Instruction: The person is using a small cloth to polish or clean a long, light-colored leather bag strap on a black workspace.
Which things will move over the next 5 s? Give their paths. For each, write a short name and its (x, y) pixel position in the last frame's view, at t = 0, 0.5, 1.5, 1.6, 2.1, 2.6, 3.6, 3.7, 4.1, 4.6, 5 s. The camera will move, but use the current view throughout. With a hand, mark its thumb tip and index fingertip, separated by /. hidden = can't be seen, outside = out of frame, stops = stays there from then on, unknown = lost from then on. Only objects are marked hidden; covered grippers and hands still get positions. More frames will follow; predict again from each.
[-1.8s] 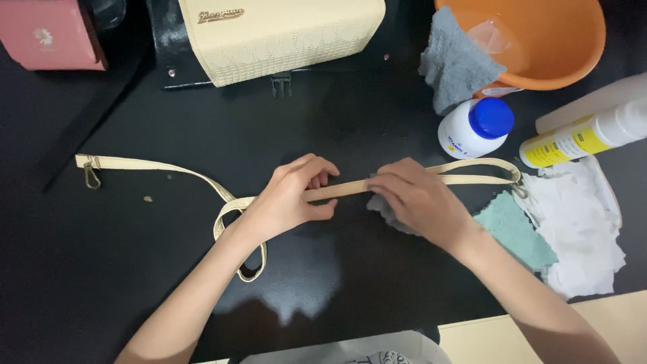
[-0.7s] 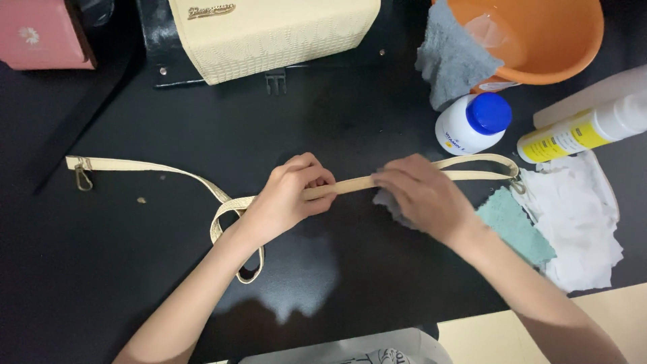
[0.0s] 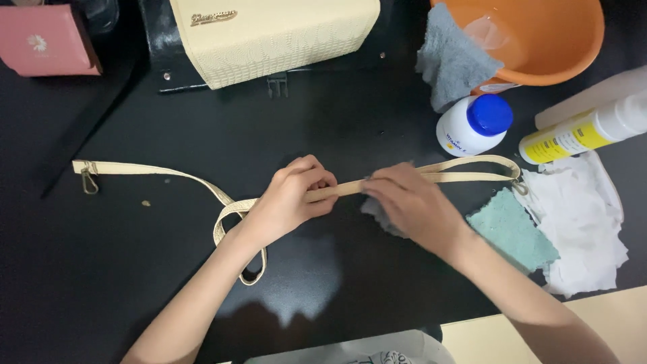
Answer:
cream leather bag strap: (329, 192) (343, 189) (346, 194) (347, 193) (344, 198) (335, 202) (326, 204) (327, 203) (342, 200) (360, 197) (341, 190)
small grey polishing cloth: (377, 211) (385, 206) (430, 210) (431, 212) (413, 172) (410, 187) (357, 192) (360, 193) (376, 203) (417, 201) (366, 201)
left hand: (336, 202)/(334, 189) (341, 201)/(339, 189) (339, 202)/(338, 192) (339, 203)/(338, 193) (333, 209)/(331, 200) (321, 214)/(321, 202) (347, 207)/(350, 186) (346, 208)/(347, 189) (349, 206)/(352, 194) (349, 206)/(350, 199) (325, 206)/(322, 203)
right hand: (372, 193)/(370, 191) (382, 190)/(379, 186) (426, 176)/(414, 170) (413, 191)/(412, 175) (417, 197)/(421, 192) (408, 206)/(403, 198) (361, 211)/(355, 206) (368, 208)/(363, 204) (378, 205)/(371, 200) (418, 200)/(405, 194) (376, 203)/(366, 200)

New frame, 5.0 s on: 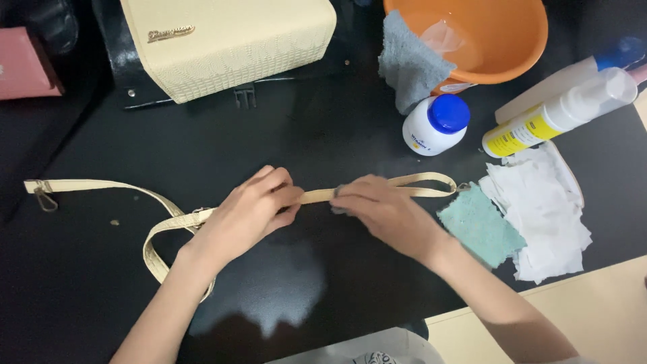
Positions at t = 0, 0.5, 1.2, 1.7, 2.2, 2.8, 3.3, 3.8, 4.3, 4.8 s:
cream leather bag strap: (313, 196) (325, 196) (327, 195) (326, 196) (327, 195) (327, 196) (326, 196) (326, 195) (226, 213) (225, 212)
small grey polishing cloth: (339, 205) (343, 208) (424, 206) (438, 193) (497, 192) (483, 198) (487, 195) (357, 218) (330, 206) (338, 200)
left hand: (300, 213)/(296, 210) (318, 205)/(318, 197) (318, 205)/(313, 204) (316, 204)/(318, 198) (317, 204)/(321, 197) (318, 205)/(322, 196) (318, 204)/(320, 199) (318, 204)/(315, 203) (311, 204)/(307, 204) (314, 204)/(309, 202)
right hand: (348, 206)/(338, 204) (352, 209)/(336, 202) (412, 199)/(407, 187) (426, 198)/(411, 180) (453, 178)/(446, 176) (444, 185)/(458, 178) (451, 177)/(460, 171) (360, 217)/(348, 196) (330, 192)/(322, 184) (339, 192)/(332, 186)

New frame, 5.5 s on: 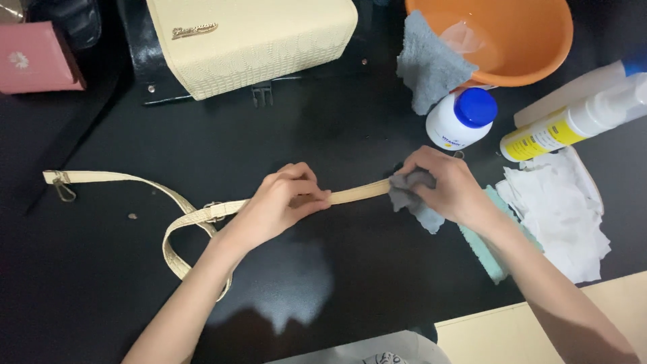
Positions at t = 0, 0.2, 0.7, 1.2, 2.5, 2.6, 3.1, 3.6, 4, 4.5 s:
cream leather bag strap: (339, 197) (336, 197) (261, 203) (261, 203) (284, 200) stops
small grey polishing cloth: (412, 197) (408, 198) (389, 197) (419, 198) (442, 202) (441, 200) (443, 176) (382, 177) (374, 177) (400, 172)
left hand: (327, 207)/(324, 205) (326, 205)/(326, 198) (346, 203)/(343, 196) (339, 196)/(339, 196) (370, 193)/(363, 191) (370, 194)/(361, 193) (370, 193)/(361, 195) stops
right hand: (415, 187)/(403, 173) (411, 191)/(401, 178) (388, 189)/(381, 177) (423, 186)/(409, 175) (429, 186)/(421, 183) (427, 185)/(420, 184) (425, 189)/(414, 146) (399, 192)/(384, 189) (385, 191)/(368, 192) (402, 187)/(383, 184)

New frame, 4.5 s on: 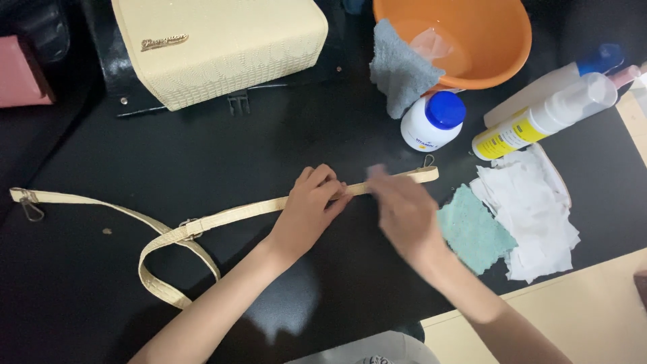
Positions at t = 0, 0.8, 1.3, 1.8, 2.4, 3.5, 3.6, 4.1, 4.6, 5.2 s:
cream leather bag strap: (265, 206) (263, 206) (266, 206) (268, 206) (281, 203) (282, 203) (283, 202) (287, 202) (285, 202) (281, 203)
small grey polishing cloth: (377, 174) (443, 190) (443, 209) (441, 205) (448, 197) (471, 181) (469, 177) (385, 173) (389, 167) (428, 161)
left hand: (351, 197)/(341, 201) (348, 198)/(345, 197) (349, 197)/(342, 201) (352, 200)/(366, 192) (375, 193)/(375, 195) (364, 198)/(381, 182) (363, 198)/(381, 183) (377, 187)/(377, 184) stops
right hand: (380, 189)/(361, 187) (450, 183)/(447, 172) (425, 178)/(424, 169) (429, 176)/(424, 173) (423, 182)/(422, 169) (459, 174)/(455, 159) (454, 169)/(456, 149) (396, 187)/(385, 180) (388, 184)/(379, 185) (443, 172)/(428, 167)

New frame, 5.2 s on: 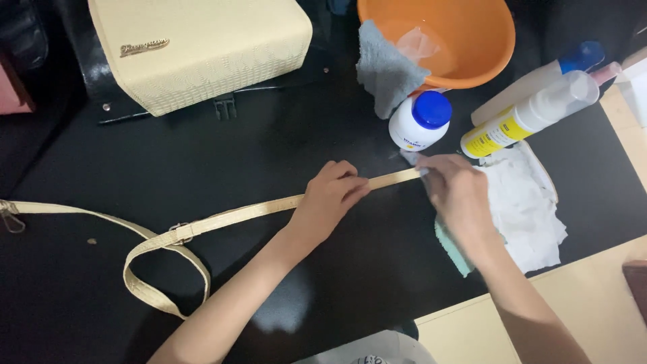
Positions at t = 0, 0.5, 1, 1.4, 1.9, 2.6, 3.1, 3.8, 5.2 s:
cream leather bag strap: (271, 207) (270, 207) (269, 206) (272, 203) (269, 206) (271, 206) (278, 207) (277, 206) (245, 214)
small grey polishing cloth: (417, 162) (416, 174) (440, 177) (512, 212) (445, 187) (453, 187) (386, 173) (404, 171) (403, 197)
left hand: (370, 190)/(369, 187) (367, 190)/(365, 190) (362, 193)/(364, 185) (352, 198)/(363, 183) (338, 196)/(356, 190) (367, 198)/(363, 196) (366, 196)/(365, 200) (370, 194)/(367, 193) (322, 205)/(325, 211)
right hand: (432, 172)/(418, 168) (424, 176)/(413, 166) (457, 163)/(440, 150) (511, 150)/(516, 170) (416, 186)/(411, 166) (424, 180)/(423, 154) (386, 196)/(380, 185) (401, 198)/(389, 186) (410, 192)/(395, 181)

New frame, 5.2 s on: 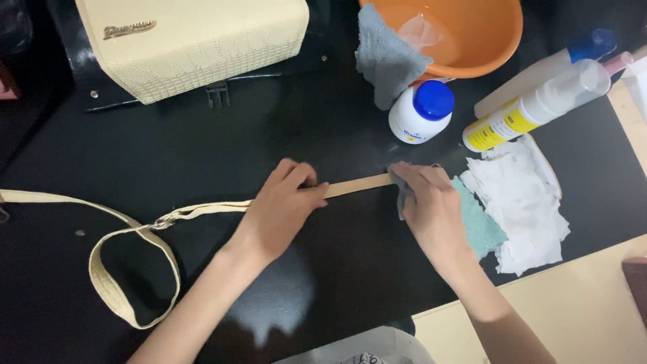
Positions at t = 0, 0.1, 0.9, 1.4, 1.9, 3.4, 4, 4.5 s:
cream leather bag strap: (238, 206) (233, 209) (216, 206) (213, 203) (285, 196) (255, 196) (243, 198) (240, 201)
small grey polishing cloth: (400, 190) (401, 190) (366, 197) (328, 199) (343, 198) (330, 202) (341, 200) (341, 199)
left hand: (317, 197)/(320, 204) (307, 204)/(310, 210) (299, 204)/(296, 203) (301, 202)/(302, 199) (271, 205)/(267, 203) (234, 205)/(235, 198) (172, 218)/(197, 182) (190, 218)/(210, 190)
right hand: (408, 185)/(393, 173) (406, 186)/(393, 174) (375, 205)/(356, 186) (339, 208)/(321, 194) (357, 208)/(335, 190) (344, 204)/(314, 193) (357, 208)/(328, 187) (354, 207)/(325, 186)

